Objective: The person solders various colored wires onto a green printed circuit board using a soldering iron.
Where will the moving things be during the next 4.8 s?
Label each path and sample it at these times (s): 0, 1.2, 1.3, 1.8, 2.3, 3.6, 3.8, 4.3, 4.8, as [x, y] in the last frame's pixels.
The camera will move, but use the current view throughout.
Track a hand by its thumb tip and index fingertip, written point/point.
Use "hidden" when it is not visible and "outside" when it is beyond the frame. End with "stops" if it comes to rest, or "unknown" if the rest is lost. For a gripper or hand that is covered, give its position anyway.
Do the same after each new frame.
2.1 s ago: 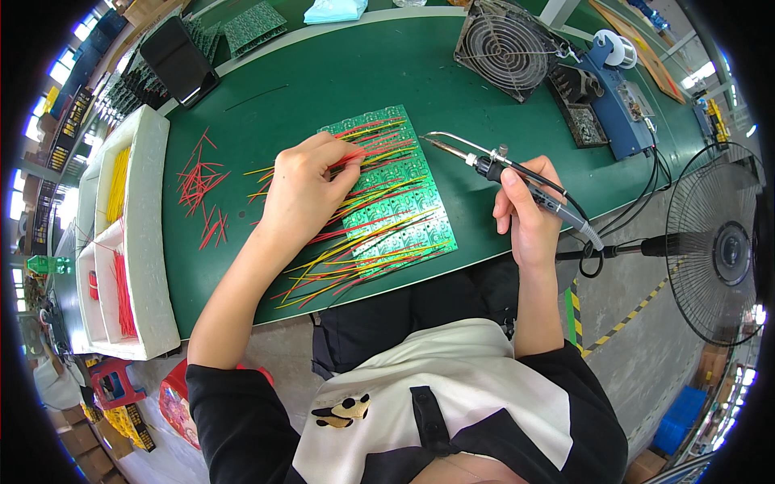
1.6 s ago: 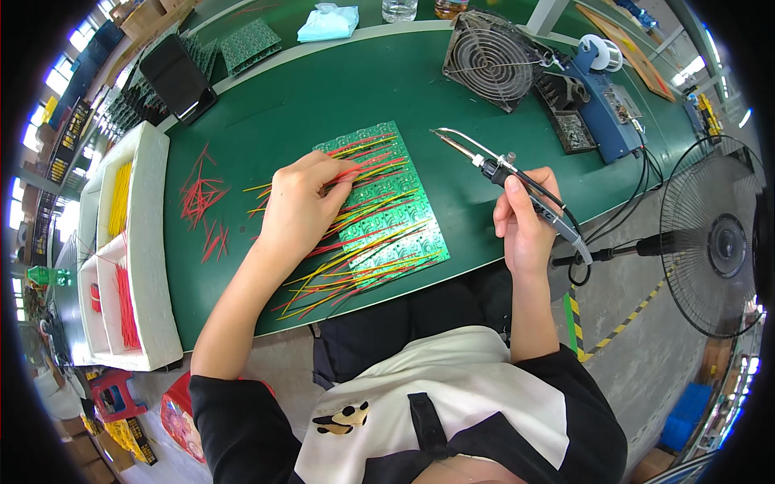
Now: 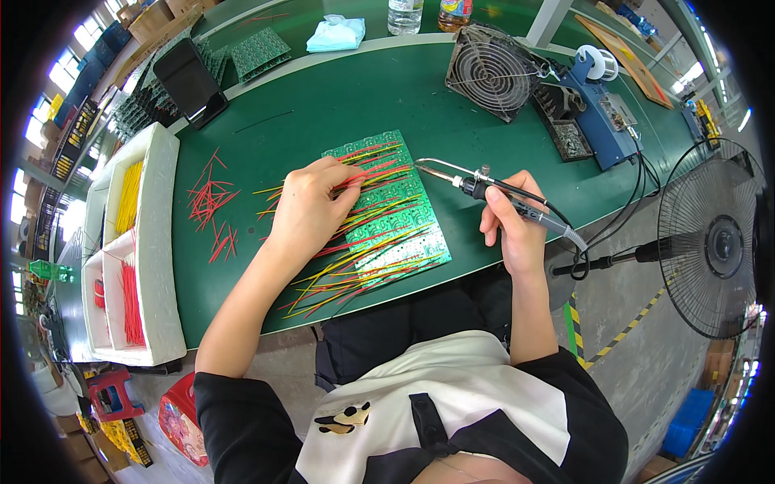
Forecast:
soldering iron: [494, 195] [547, 189] [547, 190] [559, 194] [531, 210] [494, 232] [501, 228] [505, 226] [546, 184]
small bunch of long red wires: hidden [288, 126] [345, 161] [379, 175] [390, 194] [390, 198] [392, 198] [393, 196] [407, 220]
right hand: [491, 188]/[499, 196] [545, 189]/[553, 195] [545, 190]/[552, 195] [556, 194]/[561, 199] [534, 211]/[538, 216] [491, 235]/[503, 234] [501, 229]/[511, 231] [509, 225]/[516, 229] [550, 184]/[553, 189]

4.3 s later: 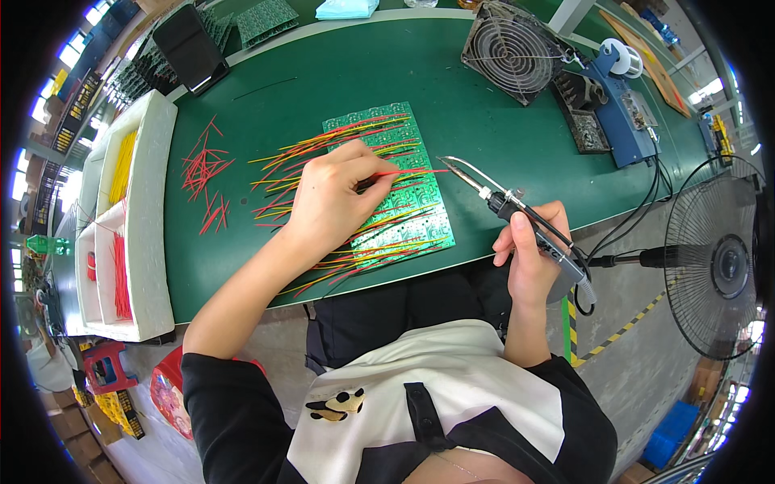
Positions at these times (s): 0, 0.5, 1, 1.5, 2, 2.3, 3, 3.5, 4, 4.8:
soldering iron: [516, 214] [562, 175] [575, 179] [581, 186] [543, 208] [542, 209] [525, 217] [499, 221] stops
green circuit board with red and yellow wires: [391, 190] [391, 190] [385, 160] [381, 153] stops
small bunch of long red wires: [397, 172] [411, 199] [413, 196] [379, 150] [381, 166] [377, 166] [378, 172] [380, 173] [379, 174] hidden
left hand: [388, 176]/[392, 169] [394, 212]/[389, 206] [400, 206]/[398, 198] [369, 165]/[365, 157] [365, 172]/[374, 167] [362, 171]/[372, 165] [364, 174]/[371, 170] stops
right hand: [520, 214]/[526, 218] [566, 175]/[569, 180] [574, 180]/[576, 183] [583, 189]/[580, 190] [547, 210]/[547, 209] [545, 210]/[547, 210] [528, 219]/[533, 218] [496, 225]/[509, 224] [507, 224]/[516, 224] [503, 223]/[512, 223]

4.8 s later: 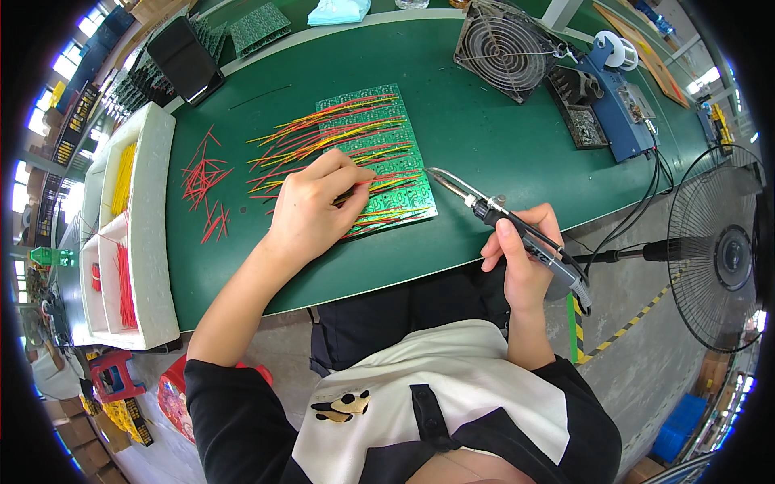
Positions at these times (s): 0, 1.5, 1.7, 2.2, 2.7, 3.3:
soldering iron: [500, 219] [551, 186] [551, 187] [565, 188] [559, 185] [552, 195]
green circuit board with red and yellow wires: [375, 157] [375, 157] [375, 157] [375, 157] [366, 138] [359, 134]
small bunch of long red wires: hidden [374, 181] [377, 178] [370, 157] [400, 193] [373, 179]
right hand: [500, 223]/[510, 222] [552, 185]/[557, 188] [550, 189]/[556, 189] [562, 188]/[569, 192] [556, 185]/[565, 191] [551, 196]/[561, 194]

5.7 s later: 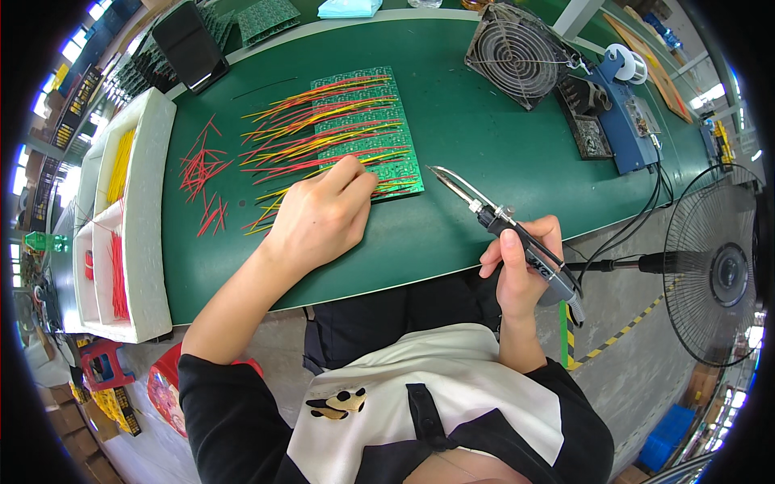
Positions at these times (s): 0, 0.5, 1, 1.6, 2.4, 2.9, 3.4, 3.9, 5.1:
soldering iron: [504, 230] [578, 189] [565, 170] [573, 185] [572, 185] [565, 183] [563, 153] [562, 155] [568, 167]
green circuit board with red and yellow wires: [366, 133] [365, 133] [365, 117] outside outside stops
bare green circuit board: [268, 19] [268, 19] [268, 19] [268, 19] [268, 19] outside [341, 164] [336, 159] [117, 279]
left hand: [358, 190]/[369, 186] [381, 200]/[387, 183] [367, 173]/[375, 159] outside [293, 4]/outside outside [381, 175]/[350, 112] [382, 156]/[321, 107] [161, 359]/[103, 336]
right hand: [507, 230]/[518, 231] [584, 189]/[585, 194] [568, 165]/[568, 175] [579, 185]/[578, 194] [579, 182]/[579, 191] [570, 181]/[570, 188] [565, 154]/[564, 158] [560, 154]/[562, 159] [567, 168]/[570, 173]

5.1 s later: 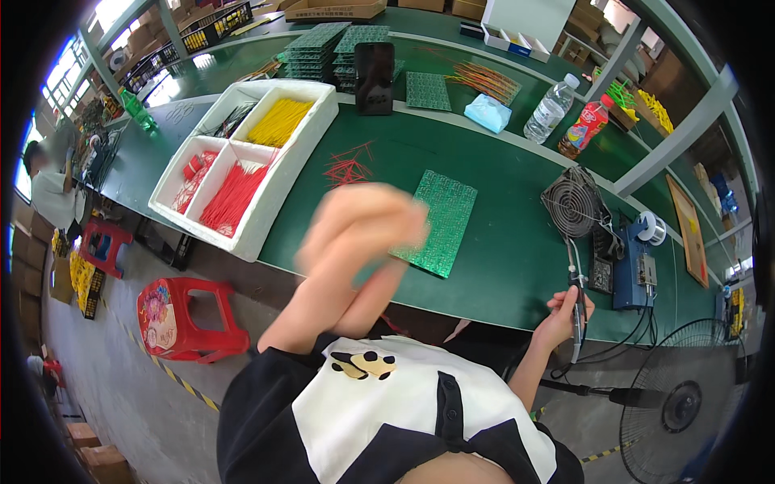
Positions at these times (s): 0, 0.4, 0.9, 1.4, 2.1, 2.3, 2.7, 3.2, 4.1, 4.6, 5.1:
soldering iron: [576, 288] [548, 275] [544, 268] [536, 265] [528, 263] [523, 257] [509, 256] [503, 257] [499, 259] [497, 260] [503, 260]
bare green circuit board: [437, 223] [461, 235] [478, 247] stops
short red wire: hidden hidden hidden hidden [462, 220] [457, 202] [459, 208] stops
left hand: [404, 258]/[413, 233] [463, 284]/[467, 241] [362, 182]/[365, 168] [357, 165]/[358, 164] [452, 225]/[454, 222] [443, 206]/[447, 201] [448, 209]/[452, 204] stops
right hand: [575, 288]/[576, 293] [543, 276]/[550, 276] [540, 270]/[547, 270] [532, 264]/[538, 263] [526, 263]/[529, 265] [521, 257]/[524, 260] [505, 254]/[509, 256] [496, 257]/[502, 258] [492, 258]/[498, 259] [491, 259]/[497, 260] [497, 261]/[503, 261]

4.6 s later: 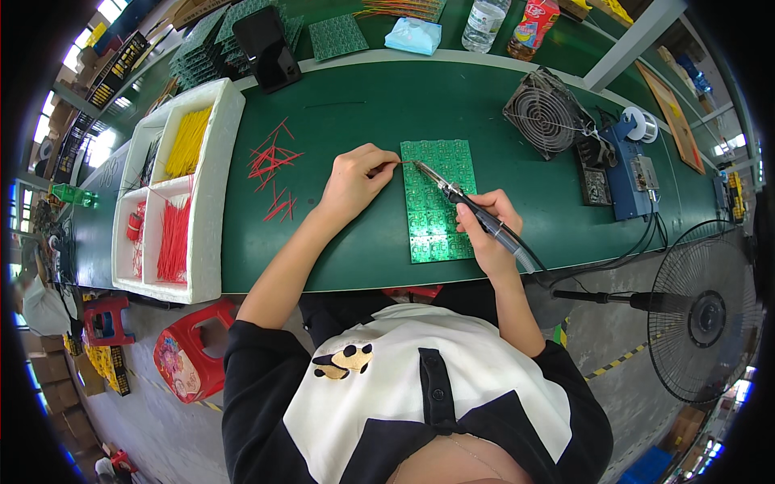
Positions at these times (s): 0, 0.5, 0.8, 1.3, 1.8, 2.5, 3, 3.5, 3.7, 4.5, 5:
soldering iron: [469, 204] [476, 204] [494, 203] [512, 193] [509, 195] [611, 241] [526, 197] [491, 193] [489, 196] stops
short red wire: hidden hidden hidden hidden hidden [313, 149] [400, 160] [414, 161] stops
left hand: [391, 166]/[395, 159] [391, 166]/[396, 159] [392, 164]/[396, 159] [292, 153]/[292, 144] [286, 153]/[284, 151] [305, 155]/[307, 151] [388, 169]/[389, 163] [407, 170]/[408, 164] stops
right hand: [461, 206]/[469, 204] [468, 207]/[476, 204] [489, 207]/[498, 201] [506, 195]/[515, 189] [503, 197]/[510, 192] [609, 239]/[610, 243] [523, 198]/[532, 194] [485, 189]/[491, 196] [484, 192]/[492, 201] stops

